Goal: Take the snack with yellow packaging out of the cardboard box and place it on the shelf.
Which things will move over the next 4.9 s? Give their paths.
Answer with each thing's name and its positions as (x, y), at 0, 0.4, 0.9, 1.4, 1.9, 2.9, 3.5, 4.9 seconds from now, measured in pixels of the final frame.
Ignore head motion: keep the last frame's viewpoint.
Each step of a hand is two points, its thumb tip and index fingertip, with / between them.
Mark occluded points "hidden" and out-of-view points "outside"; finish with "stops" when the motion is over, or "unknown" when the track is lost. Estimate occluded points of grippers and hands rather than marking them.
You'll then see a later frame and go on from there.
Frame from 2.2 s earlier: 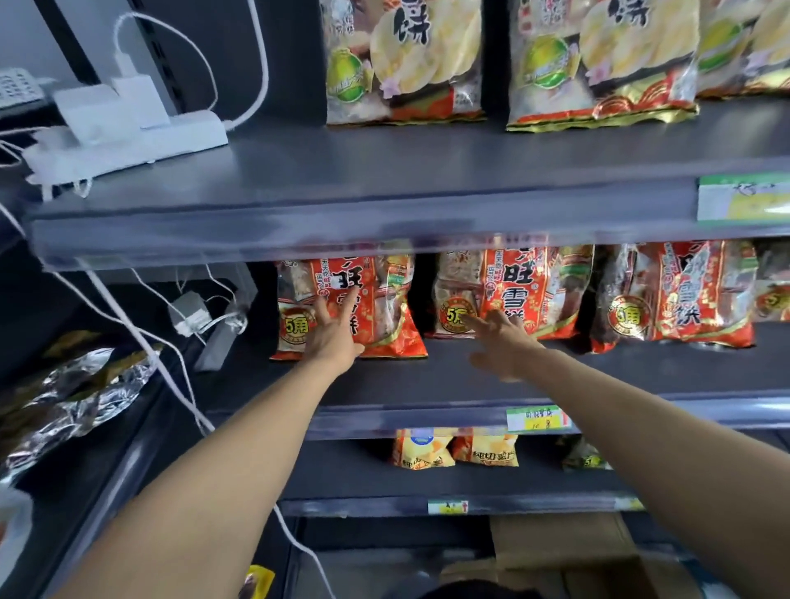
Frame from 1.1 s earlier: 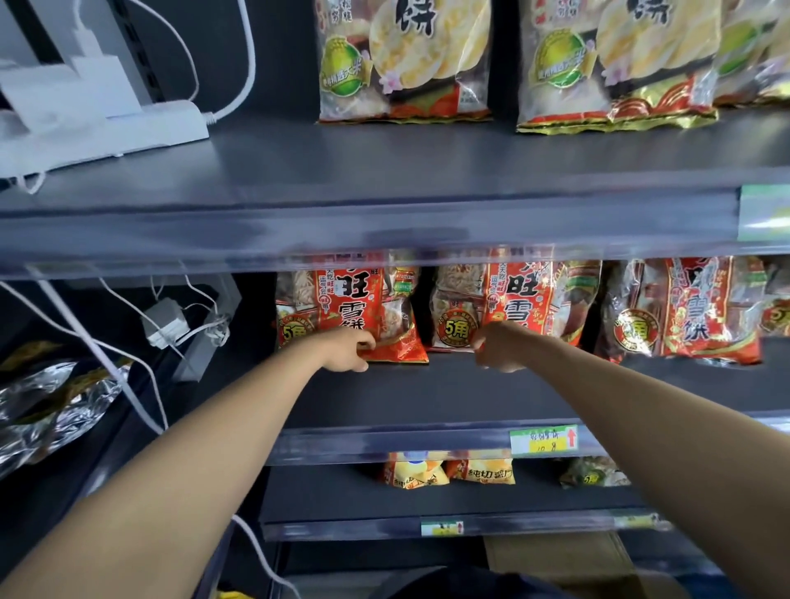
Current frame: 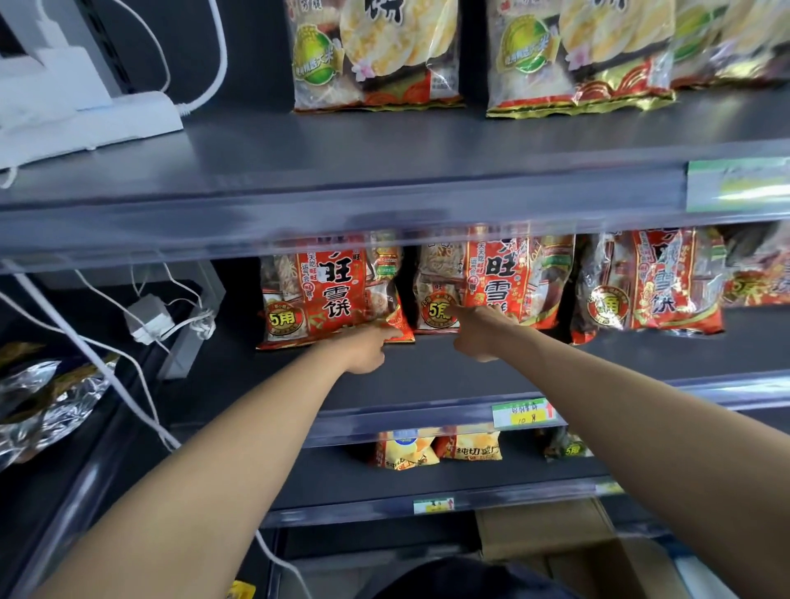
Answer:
red rice cracker bag: (496, 277) (494, 277) (510, 274) (525, 274) (529, 276) (538, 289) stops
red rice cracker bag: (650, 279) (650, 279) (662, 278) (659, 278) (658, 276) (655, 265) (685, 262) (669, 289)
red rice cracker bag: (758, 269) (758, 269) (758, 269) (758, 269) (758, 269) outside outside hidden
large yellow rice cracker bag: (580, 43) (580, 43) (580, 43) (580, 43) (580, 43) (580, 43) (580, 43) outside
left hand: (374, 348)/(401, 329) (372, 345)/(395, 322) (506, 330)/(521, 313) (547, 332)/(565, 297) (552, 328)/(564, 297) (642, 326)/(667, 286) (699, 337)/(689, 303) (551, 77)/(546, 69)
right hand: (469, 336)/(445, 310) (469, 343)/(452, 318) (591, 341)/(576, 322) (670, 344)/(627, 311) (665, 336)/(625, 309) (771, 327)/(729, 290) outside/(747, 294) (627, 113)/(589, 58)

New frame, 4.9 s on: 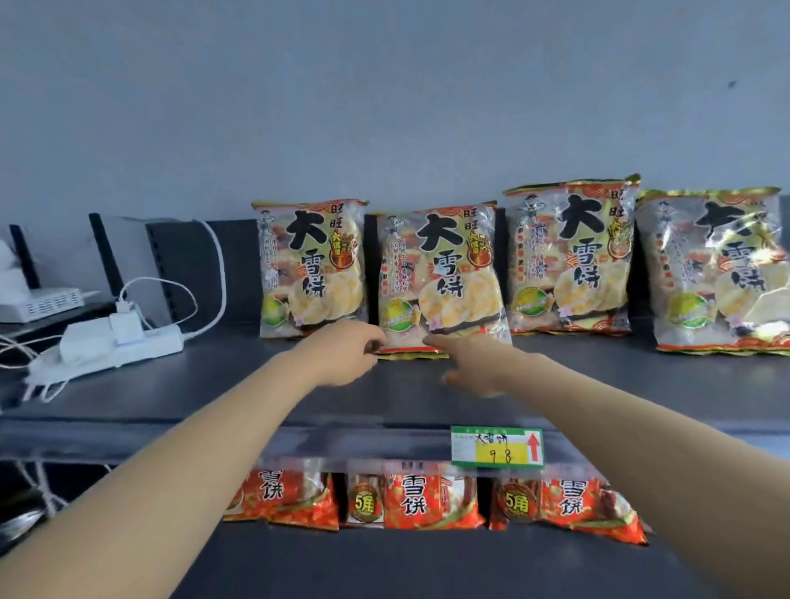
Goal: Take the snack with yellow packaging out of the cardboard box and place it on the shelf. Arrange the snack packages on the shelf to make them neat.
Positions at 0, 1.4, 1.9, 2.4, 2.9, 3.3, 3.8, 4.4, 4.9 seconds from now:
large yellow rice cracker bag: (441, 279) (427, 260) (427, 260) (427, 260) (427, 260) (427, 260) (427, 260) (427, 260) hidden
large yellow rice cracker bag: (571, 257) (562, 247) (576, 250) (583, 252) (592, 254) (594, 254) (609, 256) (616, 286) hidden
large yellow rice cracker bag: (718, 269) (718, 269) (724, 268) (718, 268) (710, 254) (724, 251) (729, 259) (729, 259) hidden
left hand: (375, 355)/(387, 342) (507, 308)/(518, 287) (540, 305)/(540, 279) (546, 309)/(562, 290) (555, 313)/(570, 289) (561, 324)/(560, 299) (558, 331)/(560, 309) outside outside
right hand: (442, 373)/(425, 332) (557, 319)/(548, 298) (680, 338)/(676, 330) (714, 334)/(697, 328) (701, 334)/(684, 321) (677, 335)/(652, 315) (612, 334)/(583, 318) outside unknown

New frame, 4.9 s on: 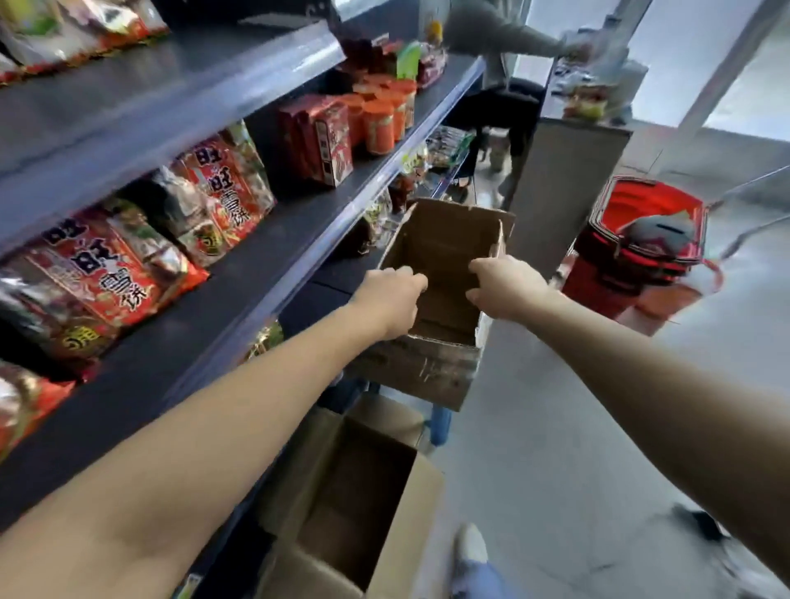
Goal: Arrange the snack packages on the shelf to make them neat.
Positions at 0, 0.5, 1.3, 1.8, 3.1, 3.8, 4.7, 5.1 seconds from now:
worn taped cardboard box: (432, 296) (448, 280) (481, 272) (699, 233) outside outside outside outside
left hand: (412, 293)/(423, 281) (422, 324)/(406, 319) (443, 279)/(424, 274) (650, 223)/(626, 214) outside outside outside outside
right hand: (471, 289)/(473, 278) (476, 311)/(492, 293) (529, 282)/(543, 255) (758, 257)/(777, 241) outside outside outside outside

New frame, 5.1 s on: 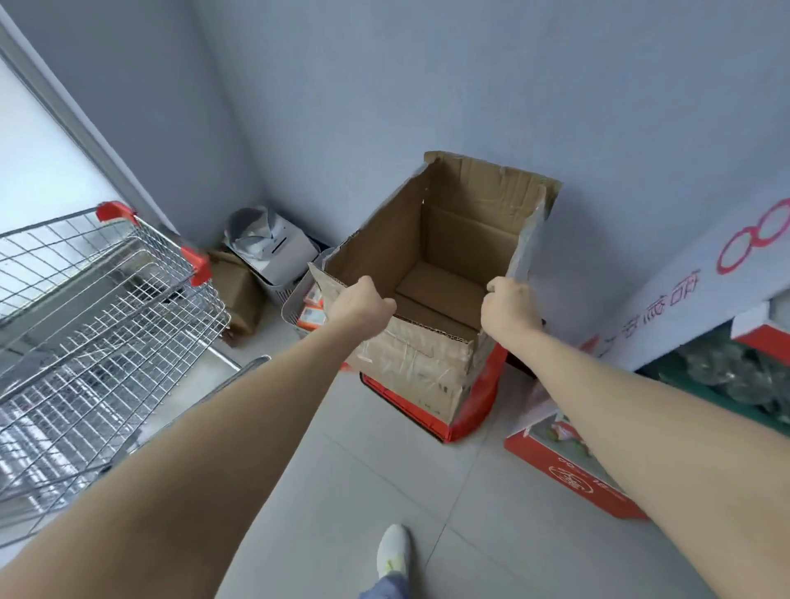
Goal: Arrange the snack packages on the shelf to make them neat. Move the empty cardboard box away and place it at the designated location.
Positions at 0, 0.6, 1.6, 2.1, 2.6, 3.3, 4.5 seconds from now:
worn taped cardboard box: (432, 284) (442, 262) (533, 317) (533, 317) hidden hidden hidden
left hand: (385, 297)/(369, 287) (406, 298)/(389, 290) (361, 303)/(347, 292) unknown
right hand: (501, 291)/(494, 289) (487, 294)/(487, 296) (424, 280)/(417, 277) unknown

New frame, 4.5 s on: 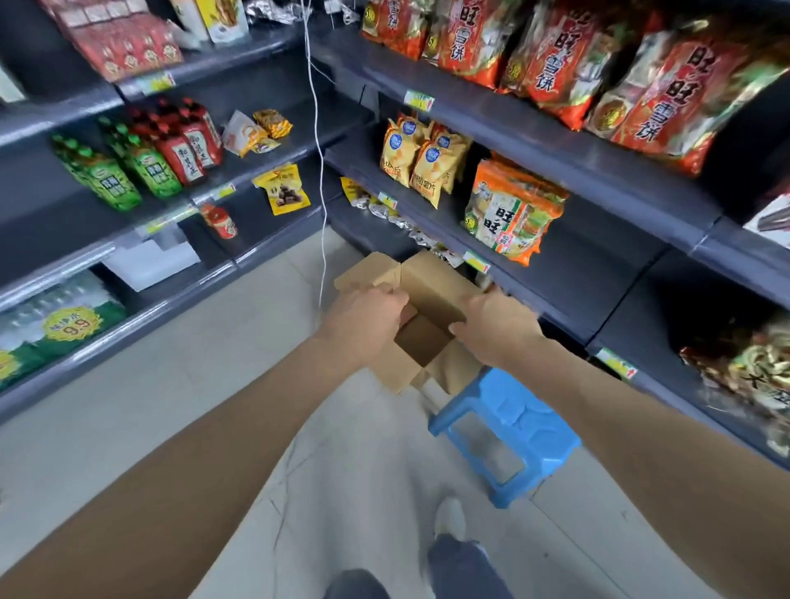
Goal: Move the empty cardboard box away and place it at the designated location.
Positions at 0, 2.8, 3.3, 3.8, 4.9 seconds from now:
cardboard box with open flaps: (417, 321) hidden (505, 198) hidden hidden

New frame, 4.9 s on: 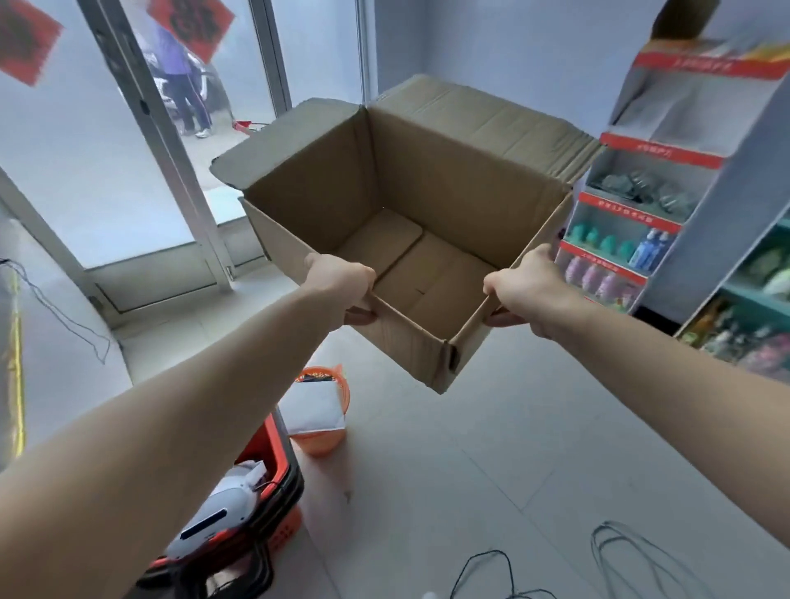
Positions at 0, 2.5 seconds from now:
cardboard box with open flaps: (410, 235) (440, 263)
left hand: (366, 281)/(366, 283) (432, 278)/(431, 278)
right hand: (493, 285)/(513, 264) (463, 279)/(470, 278)

